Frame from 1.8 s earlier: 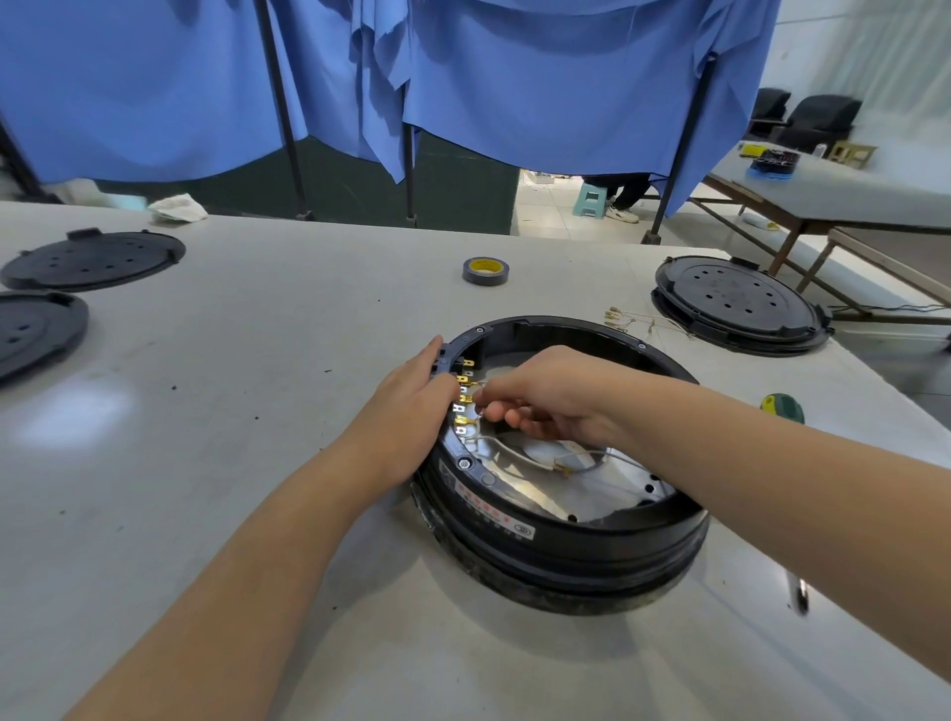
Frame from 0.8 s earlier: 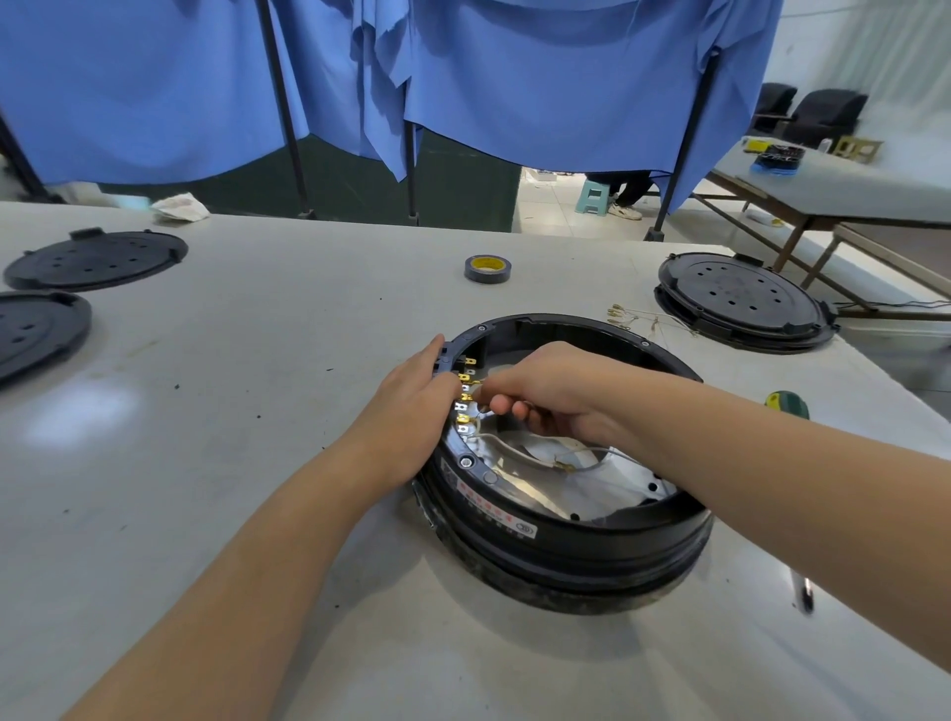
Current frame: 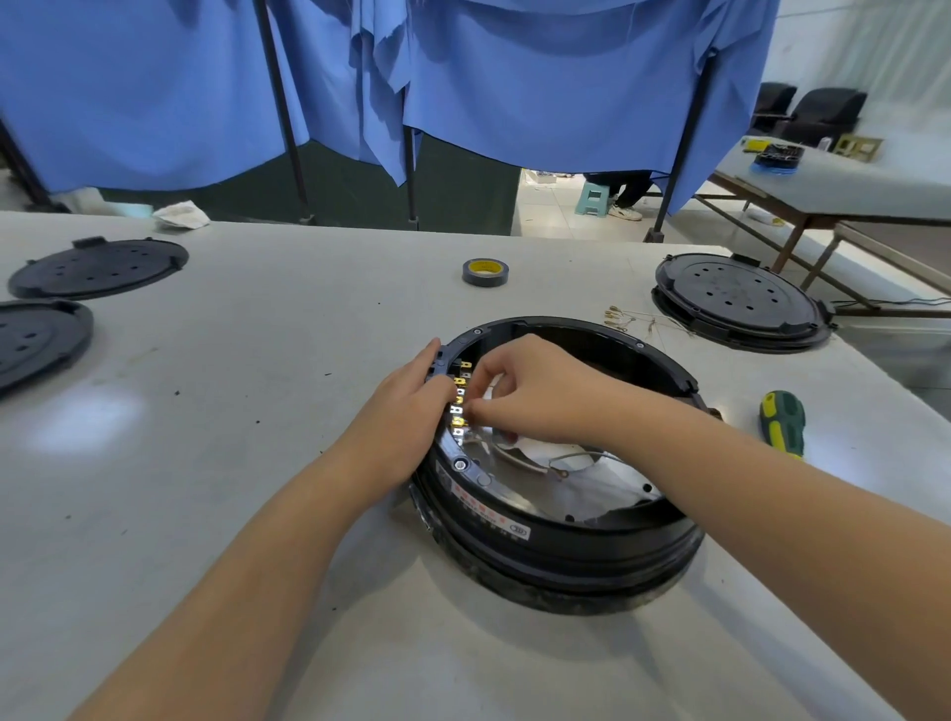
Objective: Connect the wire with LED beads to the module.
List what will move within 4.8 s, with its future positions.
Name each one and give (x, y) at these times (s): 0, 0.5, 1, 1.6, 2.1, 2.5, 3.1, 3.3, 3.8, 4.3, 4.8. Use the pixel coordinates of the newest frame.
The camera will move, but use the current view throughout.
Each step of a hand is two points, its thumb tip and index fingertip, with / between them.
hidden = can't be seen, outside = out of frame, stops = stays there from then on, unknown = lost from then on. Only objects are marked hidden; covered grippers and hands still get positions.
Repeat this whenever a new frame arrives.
right hand: (469, 407)/(466, 413) (467, 424)/(467, 433) (475, 418)/(471, 429) (475, 418)/(471, 431) (467, 418)/(469, 432) (472, 421)/(468, 432) (467, 418)/(465, 435) (467, 417)/(467, 436) (490, 378)/(498, 405) (472, 396)/(485, 410) (471, 401)/(480, 408)

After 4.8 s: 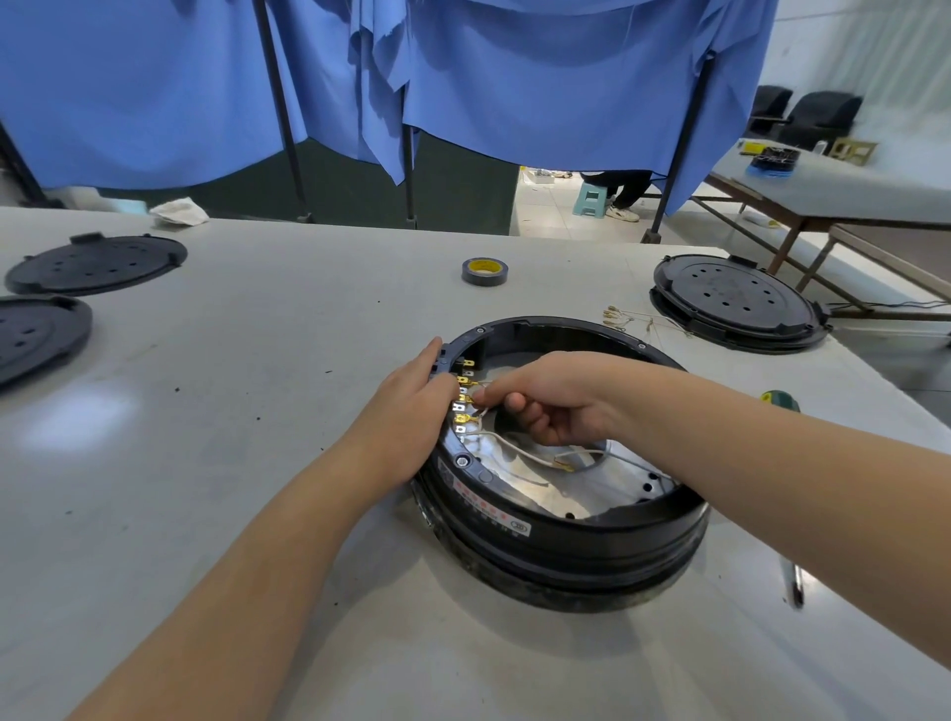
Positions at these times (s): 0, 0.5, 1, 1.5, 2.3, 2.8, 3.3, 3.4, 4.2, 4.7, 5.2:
white LED bead wire with brass connectors: (526, 455) (526, 455) (526, 455) (523, 455) (492, 447) (483, 445) (483, 444) stops
right hand: (472, 399)/(480, 406) (472, 401)/(481, 406) (468, 401)/(475, 405) (467, 399)/(470, 410) (463, 430)/(468, 435) (479, 427)/(472, 440) (492, 428)/(497, 432) (489, 427)/(493, 434) (459, 444)/(457, 446) (464, 446)/(472, 452) (459, 444)/(482, 444)

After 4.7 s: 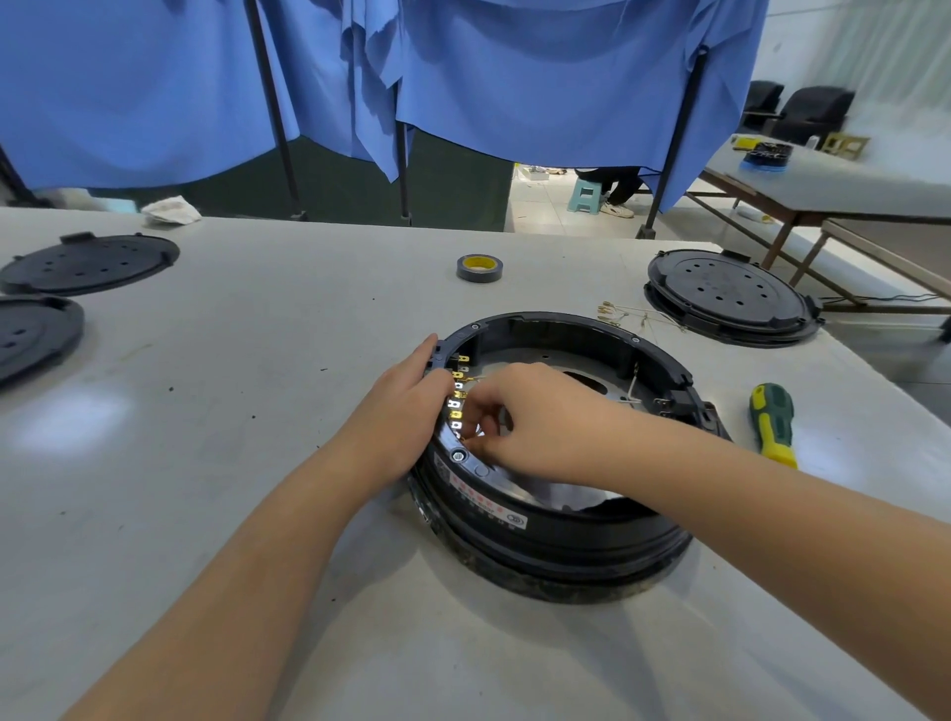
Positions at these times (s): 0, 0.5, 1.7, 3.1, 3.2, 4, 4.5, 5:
left hand: (443, 375)/(447, 334) (445, 374)/(449, 342) (446, 375)/(450, 339) (459, 395)/(412, 450) (457, 395)/(413, 447) (455, 396)/(411, 436) stops
right hand: (460, 441)/(467, 447) (454, 440)/(478, 439) (456, 425)/(474, 429) (467, 428)/(469, 434) (466, 427)/(470, 435) (464, 425)/(479, 437) (466, 423)/(472, 428) (457, 424)/(470, 430)

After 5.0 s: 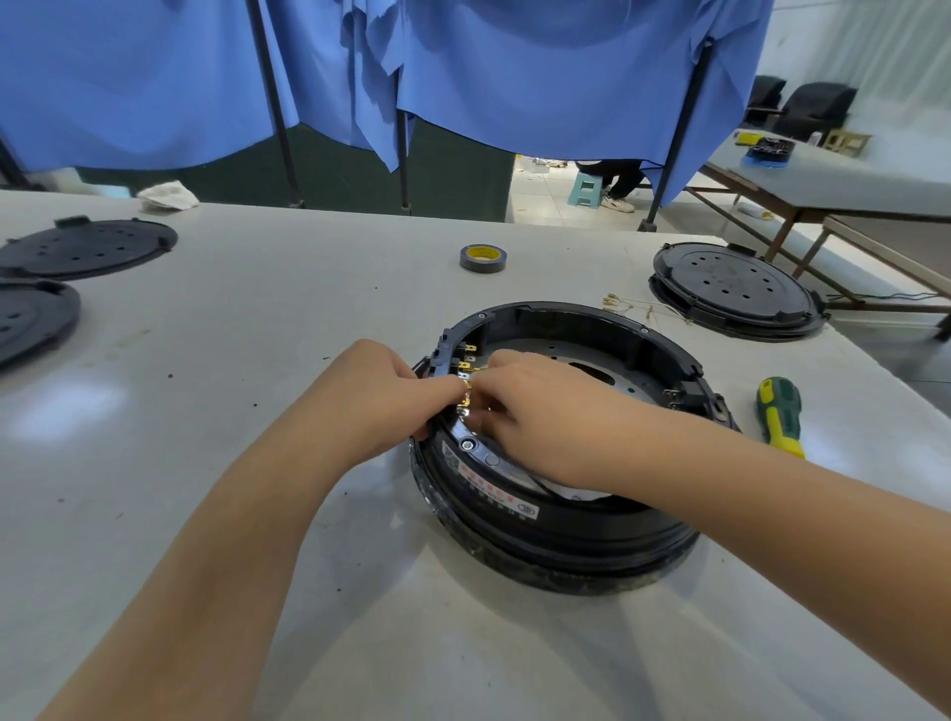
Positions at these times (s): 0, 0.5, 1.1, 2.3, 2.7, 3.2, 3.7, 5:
white LED bead wire with brass connectors: (475, 418) (476, 418) (477, 421) (475, 420) (478, 422) (477, 421) (475, 418) (563, 431)
left hand: (460, 386)/(421, 429) (461, 385)/(419, 426) (458, 385)/(420, 426) (467, 388)/(431, 441) (467, 382)/(403, 416) (464, 383)/(405, 413) (464, 383)/(406, 413) (449, 352)/(408, 390)
right hand: (464, 414)/(477, 420) (461, 419)/(462, 420) (465, 417)/(463, 424) (462, 419)/(459, 425) (469, 421)/(460, 429) (467, 423)/(465, 431) (471, 418)/(468, 435) (651, 315)/(646, 312)

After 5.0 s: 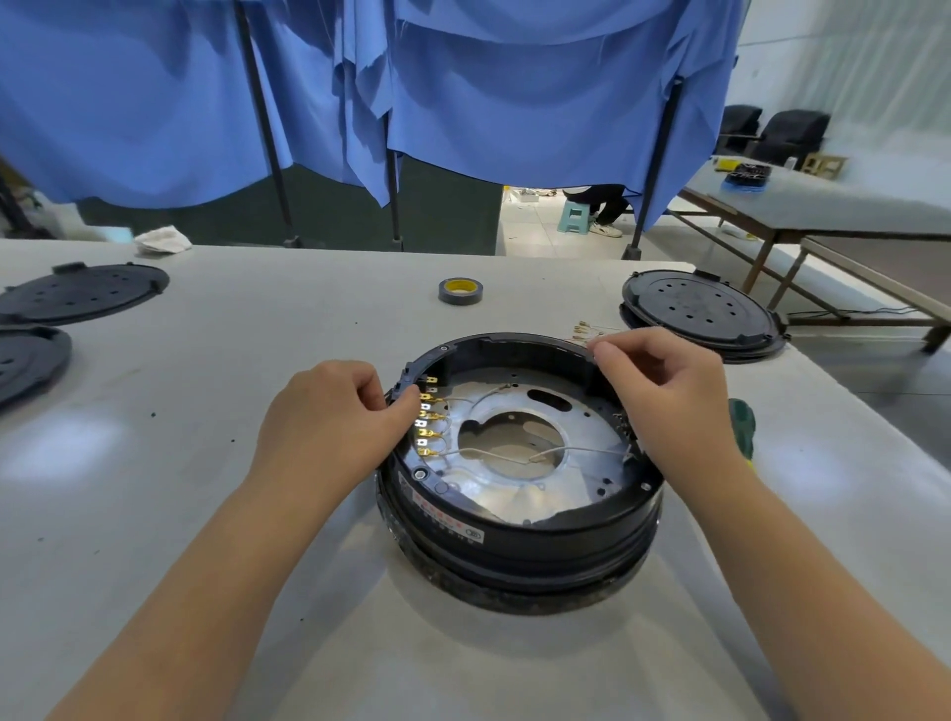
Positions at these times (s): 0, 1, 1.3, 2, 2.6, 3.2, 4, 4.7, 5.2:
white LED bead wire with brass connectors: (520, 458) (599, 465) (603, 443) (592, 362) (607, 379) (613, 358) (569, 455) (568, 499) (563, 501)
left hand: (412, 385)/(373, 422) (608, 454)/(618, 469) (610, 431)/(607, 459) (548, 389)/(565, 378) (579, 369)/(572, 395) (608, 326)/(611, 330) (640, 413)/(624, 444) (610, 486)/(583, 498) (595, 491)/(594, 505)
right hand: (598, 346)/(590, 344) (618, 379)/(588, 358) (619, 362)/(584, 367) (628, 353)/(611, 338) (629, 359)/(607, 351) (627, 352)/(610, 378) (609, 387)/(594, 393) (590, 430)/(581, 428) (588, 433)/(599, 450)

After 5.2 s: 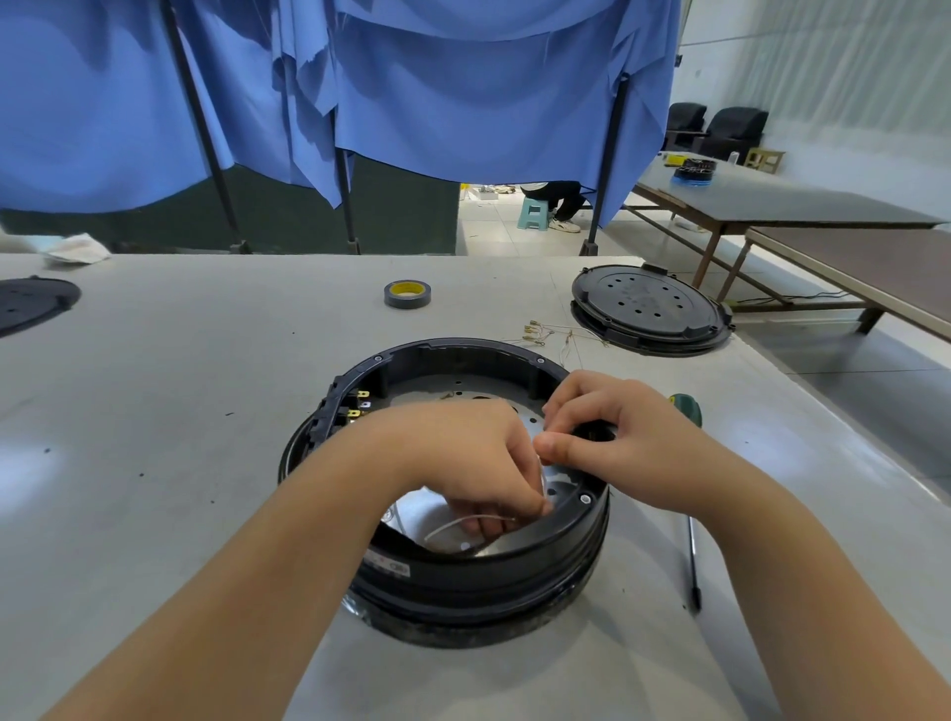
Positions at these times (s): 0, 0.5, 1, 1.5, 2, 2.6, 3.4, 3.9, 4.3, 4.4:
white LED bead wire with brass connectors: (508, 516) (519, 506) (539, 496) (540, 494) (541, 493) (539, 491) (540, 489) (540, 488) (546, 490) (546, 493)
left hand: (539, 504)/(536, 521) (564, 484)/(546, 494) (548, 465)/(540, 463) (546, 449)/(556, 454) (542, 441)/(564, 448) (535, 436)/(559, 443) (532, 438)/(560, 441) (539, 435)/(559, 445) (547, 423)/(538, 457) (548, 424)/(541, 440)
right hand: (530, 442)/(541, 460) (538, 426)/(535, 454) (561, 373)/(544, 397) (584, 352)/(550, 378) (577, 361)/(548, 384) (574, 362)/(545, 385) (573, 362)/(544, 385) (570, 363)/(543, 386) stops

